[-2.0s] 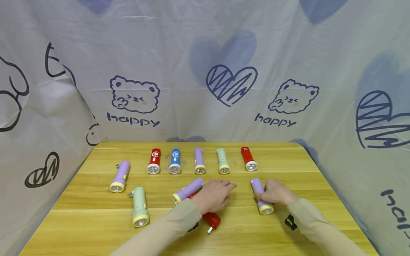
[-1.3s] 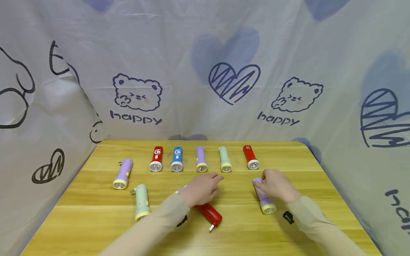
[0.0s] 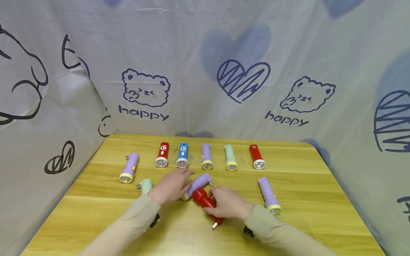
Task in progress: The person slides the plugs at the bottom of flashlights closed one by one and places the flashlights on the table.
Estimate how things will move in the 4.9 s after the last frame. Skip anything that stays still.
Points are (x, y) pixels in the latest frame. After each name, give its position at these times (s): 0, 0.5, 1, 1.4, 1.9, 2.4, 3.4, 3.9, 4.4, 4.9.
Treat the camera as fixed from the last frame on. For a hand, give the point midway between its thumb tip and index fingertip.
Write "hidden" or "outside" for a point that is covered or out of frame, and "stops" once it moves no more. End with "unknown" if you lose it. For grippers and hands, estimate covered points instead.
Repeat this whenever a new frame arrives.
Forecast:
large all-red flashlight: (209, 206) (208, 205) (212, 202) (219, 192) (228, 174) (231, 163) (226, 164) (223, 171) stops
left hand: (193, 176) (194, 174) (194, 172) (195, 171) (200, 172) (211, 174) (208, 164) (206, 158) (210, 157) (209, 158)
right hand: (206, 201) (207, 203) (210, 201) (214, 187) (220, 169) (223, 158) (224, 160) (218, 169) stops

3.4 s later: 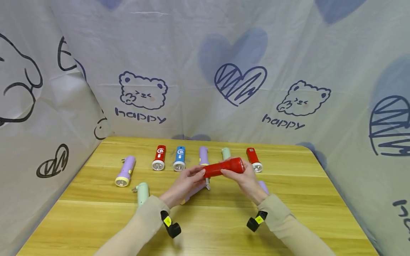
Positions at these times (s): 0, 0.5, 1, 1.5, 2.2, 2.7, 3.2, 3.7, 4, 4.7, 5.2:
large all-red flashlight: (224, 168) (221, 174) (221, 175) (223, 176) (223, 177) (223, 178) (223, 179) stops
right hand: (222, 163) (215, 173) (212, 172) (215, 173) (214, 174) (214, 175) (214, 176) (213, 178) (213, 177) (214, 181) (213, 181)

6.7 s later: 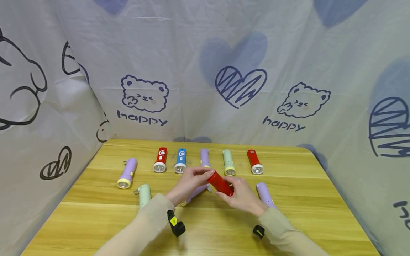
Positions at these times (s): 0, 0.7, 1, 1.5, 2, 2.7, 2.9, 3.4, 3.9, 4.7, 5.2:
large all-red flashlight: (222, 185) (222, 185) (223, 184) (227, 185) (232, 189) (233, 197) stops
left hand: (213, 169) (212, 167) (212, 166) (209, 169) (207, 174) (203, 176) (203, 177) (202, 178) (202, 179) (198, 176) (196, 176)
right hand: (215, 185) (217, 186) (218, 185) (222, 180) (226, 186) (229, 193) (229, 193) (228, 194) (229, 193) (232, 187) (227, 179)

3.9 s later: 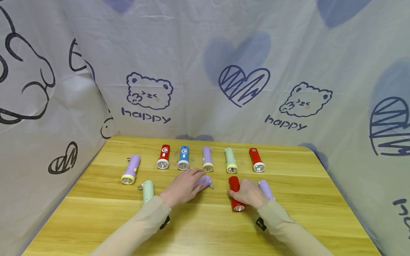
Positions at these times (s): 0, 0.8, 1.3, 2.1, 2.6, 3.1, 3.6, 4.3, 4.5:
purple flashlight with yellow rim: (197, 189) (197, 189) (197, 189) (197, 188) (198, 188) (197, 187) (197, 182) (200, 174) (201, 172)
left hand: (204, 176) (201, 173) (199, 173) (202, 183) (202, 185) (201, 183) (201, 180) (203, 171) (204, 168)
right hand: (231, 190) (234, 184) (229, 176) (224, 176) (223, 178) (221, 178) (219, 172) (222, 162) (221, 159)

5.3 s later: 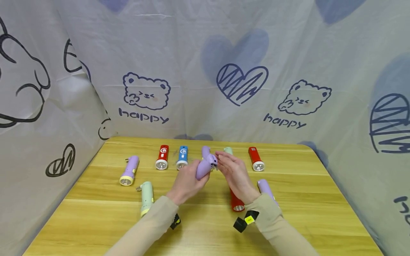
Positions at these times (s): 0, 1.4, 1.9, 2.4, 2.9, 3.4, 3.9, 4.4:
right hand: (215, 153) (209, 160) (206, 161) (207, 161) (208, 161) (211, 161) stops

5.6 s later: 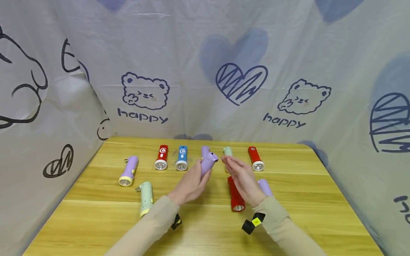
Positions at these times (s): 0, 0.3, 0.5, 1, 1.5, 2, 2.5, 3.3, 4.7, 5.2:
purple flashlight with yellow rim: (206, 166) (206, 169) (206, 171) (207, 182) (208, 188) (209, 192) (212, 192) (209, 192) stops
left hand: (206, 164) (207, 163) (208, 165) (209, 177) (210, 183) (210, 186) (209, 185) (208, 185) (207, 182) (196, 179)
right hand: (223, 156) (226, 161) (227, 165) (226, 172) (224, 175) (223, 176) (226, 177) (233, 188) (235, 184) (221, 175)

